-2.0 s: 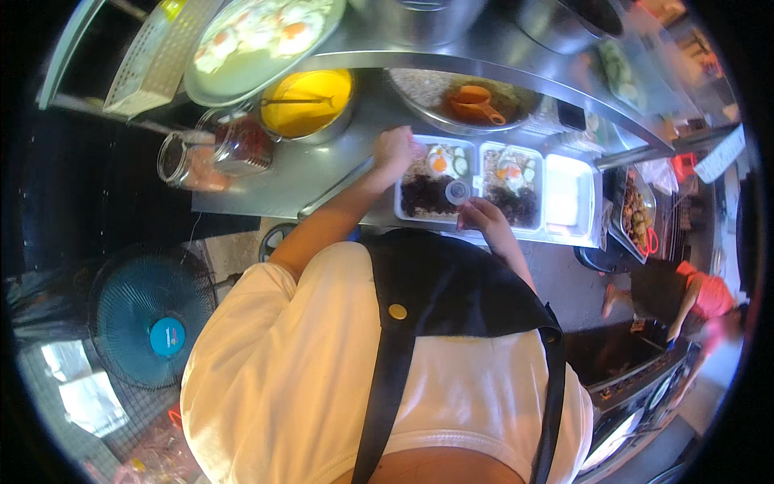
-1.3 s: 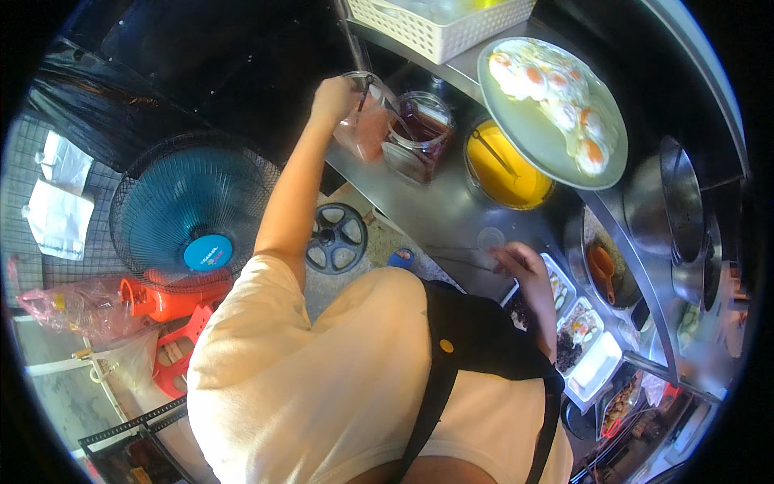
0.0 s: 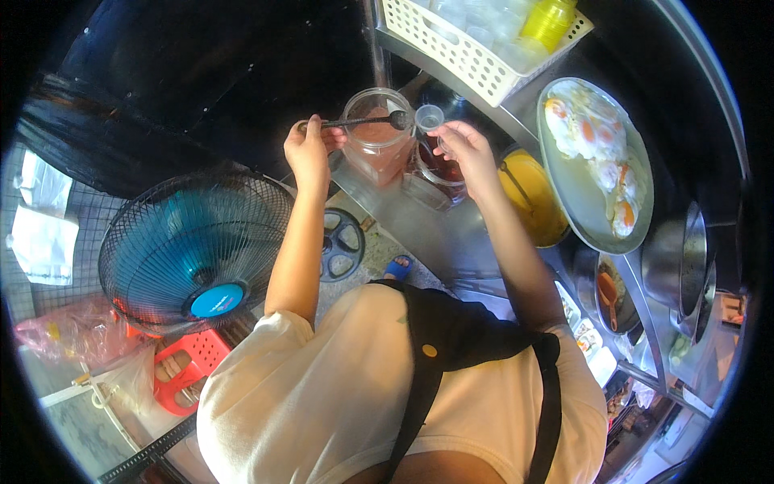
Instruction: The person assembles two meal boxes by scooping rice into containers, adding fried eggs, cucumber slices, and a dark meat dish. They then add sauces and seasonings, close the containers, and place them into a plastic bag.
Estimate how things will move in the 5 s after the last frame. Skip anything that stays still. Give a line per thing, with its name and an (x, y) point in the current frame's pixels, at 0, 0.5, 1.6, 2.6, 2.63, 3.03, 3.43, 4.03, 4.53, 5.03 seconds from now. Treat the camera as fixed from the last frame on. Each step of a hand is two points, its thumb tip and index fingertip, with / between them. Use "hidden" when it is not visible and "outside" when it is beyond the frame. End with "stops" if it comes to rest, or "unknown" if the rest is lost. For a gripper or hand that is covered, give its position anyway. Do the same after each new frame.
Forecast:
small clear cup of pink seasoning: (428, 117) (416, 108) (467, 198) (561, 364) (559, 365) (578, 345) (575, 322) (594, 352) hidden hidden
white foam clamshell meal box: (589, 339) (589, 339) (589, 339) (589, 339) (589, 339) (589, 339) (560, 338) (577, 363) (582, 371) (590, 373)
black seasoning spoon: (360, 121) (341, 112) (433, 143) hidden hidden hidden hidden hidden hidden hidden
left hand: (315, 115)/(322, 121) (288, 127)/(298, 131) (414, 200)/(421, 147) (555, 368)/(559, 362) (557, 368)/(558, 363) (575, 340)/(577, 332) (574, 319)/(573, 313) (597, 344)/(613, 349) (583, 331)/(585, 329) (592, 327)/(595, 326)
right hand: (443, 129)/(435, 132) (429, 114)/(423, 118) (479, 213)/(471, 215) (563, 369)/(553, 360) (563, 370)/(554, 362) (581, 359)/(580, 355) (587, 382)/(596, 387) (598, 401)/(605, 400) (601, 398)/(606, 395) (599, 383)/(604, 371)

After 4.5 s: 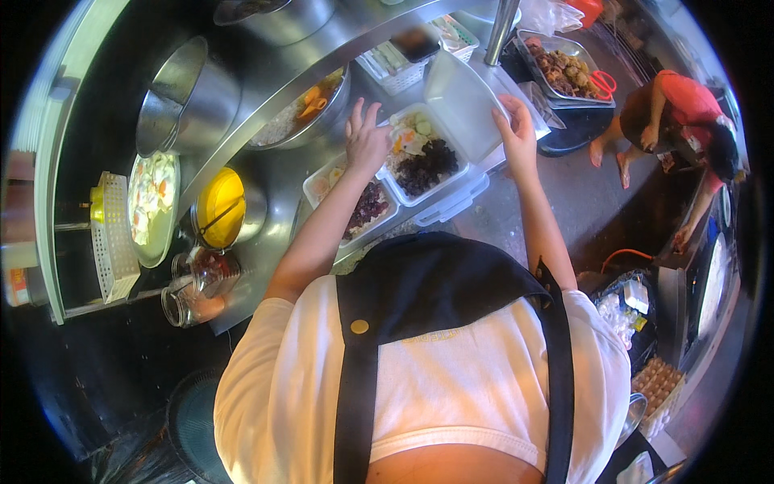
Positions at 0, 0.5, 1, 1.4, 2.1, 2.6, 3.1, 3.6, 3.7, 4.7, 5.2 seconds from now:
white foam clamshell meal box: (420, 155) (419, 145) (418, 154) (414, 154) (456, 134) (495, 138) (490, 125) (478, 121) stops
white foam clamshell meal box: (353, 200) (353, 200) (353, 200) (353, 200) (353, 200) (348, 189) (353, 186) (356, 193) (355, 193) (380, 174) (384, 170)
left hand: (388, 137)/(390, 132) (369, 133)/(373, 126) (403, 163)/(385, 142) (392, 165)/(378, 147) (413, 140)/(432, 135) (453, 144)/(455, 131) (413, 158)/(404, 147) (330, 222)/(315, 217) (329, 220)/(311, 214) (336, 194)/(353, 189) (344, 188)/(350, 185)
right hand: (494, 112)/(500, 99) (454, 123)/(450, 107) (429, 139)/(451, 134) (419, 140)/(423, 144) (490, 120)/(469, 123) (527, 136)/(511, 134) (509, 113)/(501, 115) (370, 193)/(367, 156) (360, 198)/(359, 159) (379, 184)/(383, 132) (375, 172)/(398, 130)

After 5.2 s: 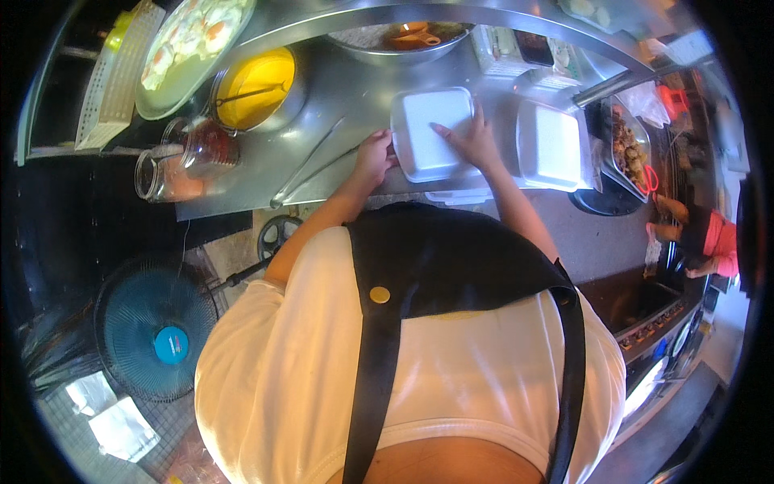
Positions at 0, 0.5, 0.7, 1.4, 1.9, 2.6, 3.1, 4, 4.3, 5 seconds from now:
small clear cup for chili sauce: hidden hidden hidden hidden hidden (207, 189) (218, 152) (189, 120) (188, 121) (169, 126)
white foam clamshell meal box: (435, 133) (557, 132) (551, 136) (559, 137) (566, 141) stops
long metal sauce spoon: hidden hidden hidden (163, 156) (163, 156) (165, 151) (167, 148) (141, 165) (139, 164) (150, 176)
left hand: (392, 129)/(396, 129) (551, 134)/(527, 97) (547, 132)/(521, 105) (118, 94)/(120, 81) (95, 81)/(87, 73) (163, 154)/(155, 152) (162, 158)/(165, 155) (134, 160)/(133, 162) (129, 159)/(129, 162) (175, 197)/(160, 199)
right hand: (434, 131)/(472, 106) (590, 129)/(589, 132) (578, 133)/(581, 137) (571, 134)/(589, 118) (285, 74)/(260, 60) (216, 182)/(220, 178) (229, 154)/(231, 151) (197, 116)/(201, 116) (195, 117)/(200, 117) (175, 123)/(182, 124)

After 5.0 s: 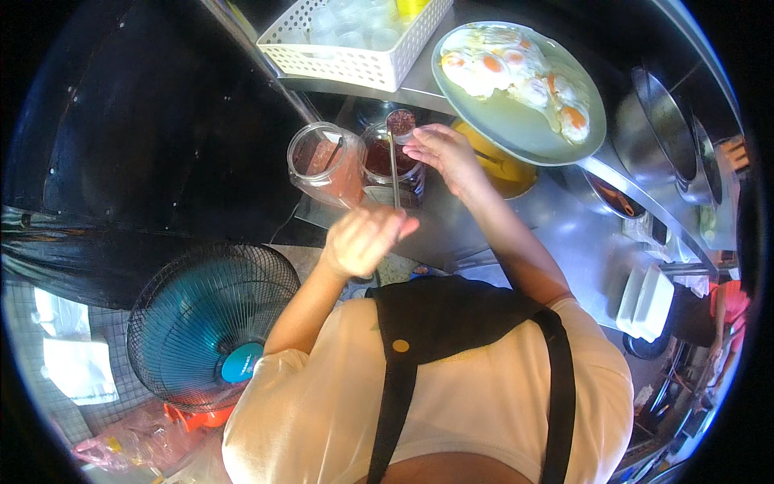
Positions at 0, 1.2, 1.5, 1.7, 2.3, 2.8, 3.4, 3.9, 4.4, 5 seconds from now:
small clear cup for chili sauce: (400, 123) (394, 126) (387, 127) (387, 125) (479, 189) (587, 285) (580, 293) (653, 304) (667, 323) (667, 323)
long metal sauce spoon: (394, 175) (381, 179) (374, 182) (374, 178) (378, 165) hidden hidden hidden hidden hidden
left hand: (412, 224)/(399, 216) (385, 232)/(383, 225) (378, 233)/(374, 227) (380, 226)/(373, 221) (353, 170)/(348, 164) (570, 296)/(589, 272) (564, 293)/(567, 283) (641, 294)/(642, 288) (601, 339)/(618, 330) outside
right hand: (418, 130)/(414, 133) (409, 129)/(404, 131) (405, 129)/(400, 131) (407, 127)/(402, 130) (491, 195)/(484, 191) (583, 289)/(580, 286) (569, 288)/(570, 286) (580, 351)/(582, 346) (460, 471)/(454, 472) outside

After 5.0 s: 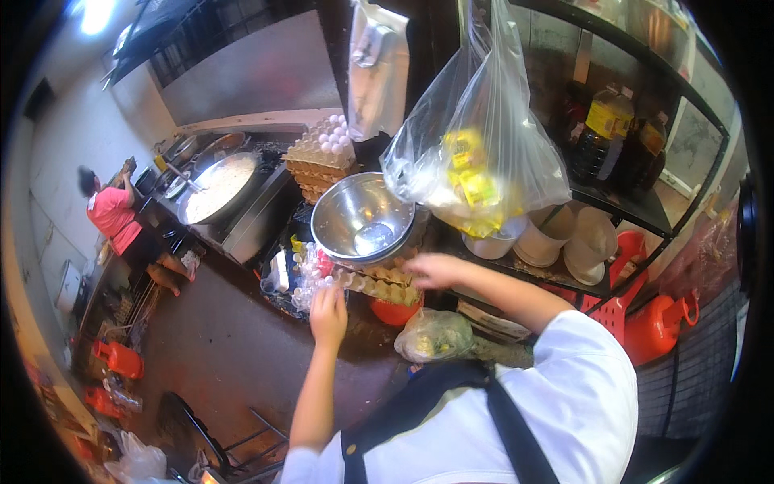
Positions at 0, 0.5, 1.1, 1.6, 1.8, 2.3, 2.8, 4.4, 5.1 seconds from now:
translucent plastic carrier bag: (377, 73) (372, 60) (380, 69) (378, 71) (365, 95) (312, 296) outside hidden hidden
left hand: (341, 293)/(338, 287) (375, 124)/(382, 105) (361, 131)/(364, 130) (328, 80)/(331, 76) (341, 166)/(345, 166) (342, 386)/(344, 392) outside unknown
right hand: (415, 287)/(406, 273) (526, 370)/(530, 369) (495, 456)/(494, 457) (525, 364)/(531, 362) (478, 318)/(478, 308) (349, 370)/(323, 368) outside unknown

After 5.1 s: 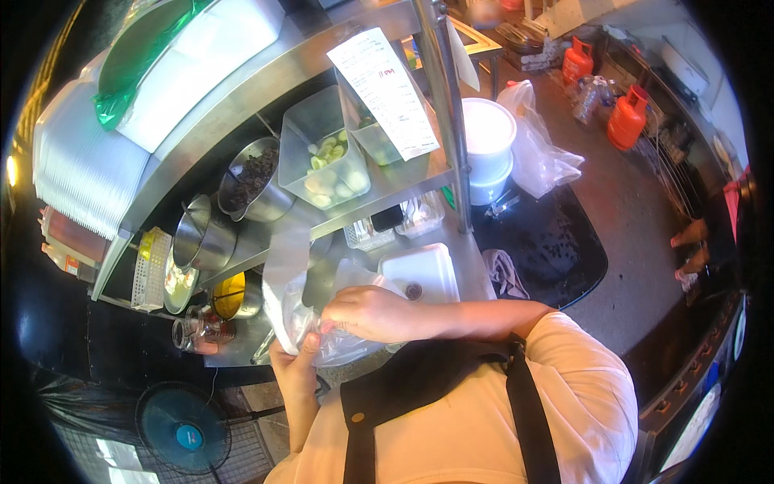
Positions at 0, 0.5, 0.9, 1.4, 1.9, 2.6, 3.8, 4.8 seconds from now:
translucent plastic carrier bag: (321, 309) (334, 324) (311, 343) (284, 293) (271, 321) (307, 333) (343, 308) (320, 315)
left hand: (314, 338)/(304, 323) (259, 328)/(268, 322) (280, 347)/(280, 347) (261, 324)/(274, 327) (227, 304)/(231, 301) (253, 308)/(271, 307) (325, 322)/(325, 295) (397, 241)/(407, 251)
right hand: (337, 327)/(332, 323) (376, 263)/(385, 279) (353, 338)/(369, 330) (341, 210)/(319, 200) (337, 299)/(331, 293) (337, 289)/(356, 294) (371, 298)/(367, 283) (456, 307)/(457, 307)

